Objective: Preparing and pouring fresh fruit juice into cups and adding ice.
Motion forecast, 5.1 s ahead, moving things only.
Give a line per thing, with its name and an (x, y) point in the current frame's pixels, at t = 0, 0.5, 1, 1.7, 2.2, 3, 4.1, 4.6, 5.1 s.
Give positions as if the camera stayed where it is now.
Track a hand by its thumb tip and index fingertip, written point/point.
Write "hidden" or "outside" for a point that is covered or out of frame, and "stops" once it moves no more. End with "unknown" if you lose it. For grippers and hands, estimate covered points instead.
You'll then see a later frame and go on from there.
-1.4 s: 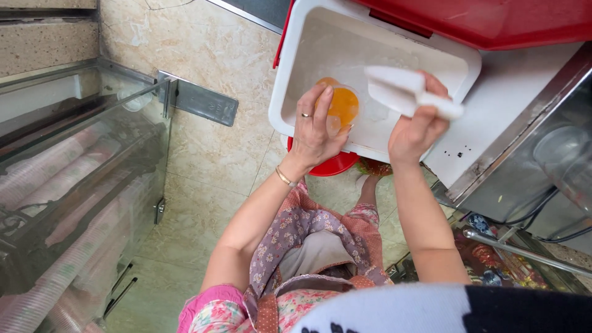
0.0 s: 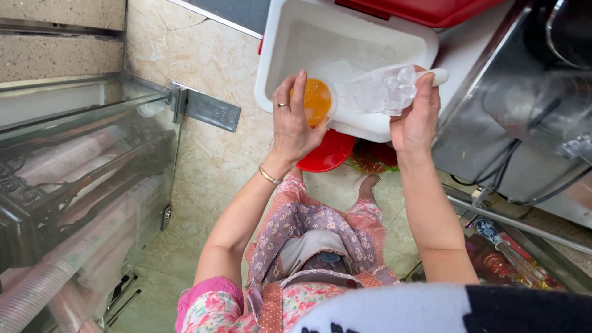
clear plastic cup of orange juice: (313, 102) (395, 172) (533, 202) (591, 201) stops
clear plastic cup of orange juice: hidden outside outside outside (588, 266) (304, 177) (327, 131) (346, 115) (331, 171)
white plastic ice scoop: (384, 89) (428, 153) (580, 244) outside outside (372, 82) (389, 109) (385, 114) (400, 83)
left hand: (323, 116)/(299, 73) (381, 173)/(396, 124) (483, 195)/(543, 152) outside outside (326, 184)/(296, 161) (345, 144)/(318, 110) (354, 131)/(344, 94) (347, 186)/(317, 169)
right hand: (429, 78)/(412, 70) (481, 165)/(461, 146) outside outside outside (375, 81)/(380, 72) (421, 91)/(402, 91) (398, 124)/(404, 109) (393, 77)/(398, 73)

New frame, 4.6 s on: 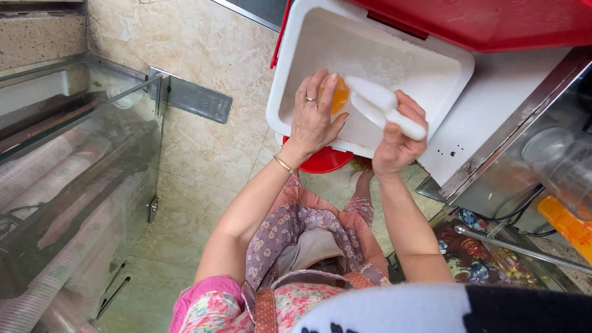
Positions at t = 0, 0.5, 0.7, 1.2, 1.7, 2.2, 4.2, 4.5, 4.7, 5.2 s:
clear plastic cup of orange juice: (336, 95) (312, 162) (309, 169) (319, 157) (336, 101) (333, 124) (319, 140) (289, 175) (291, 185) (324, 229)
white plastic ice scoop: (379, 105) (397, 58) (353, 42) (334, 91) (405, 105) (399, 101) hidden hidden hidden hidden
red cooler lid: (481, 22) (481, 22) (481, 22) (481, 22) (481, 22) (481, 22) (481, 22) (481, 22) (481, 22) outside
left hand: (343, 117)/(335, 77) (331, 184)/(299, 175) (328, 191)/(296, 178) (338, 177)/(301, 157) (343, 121)/(338, 79) (341, 135)/(321, 107) (330, 146)/(296, 103) (296, 178)/(269, 142) (296, 192)/(267, 148) (323, 233)/(325, 193)
right hand: (393, 119)/(401, 100) (391, 51)/(397, 47) (351, 45)/(352, 38) (347, 62)/(334, 72) (451, 96)/(427, 87) (415, 106)/(415, 94) (467, 68)/(547, 47) unknown

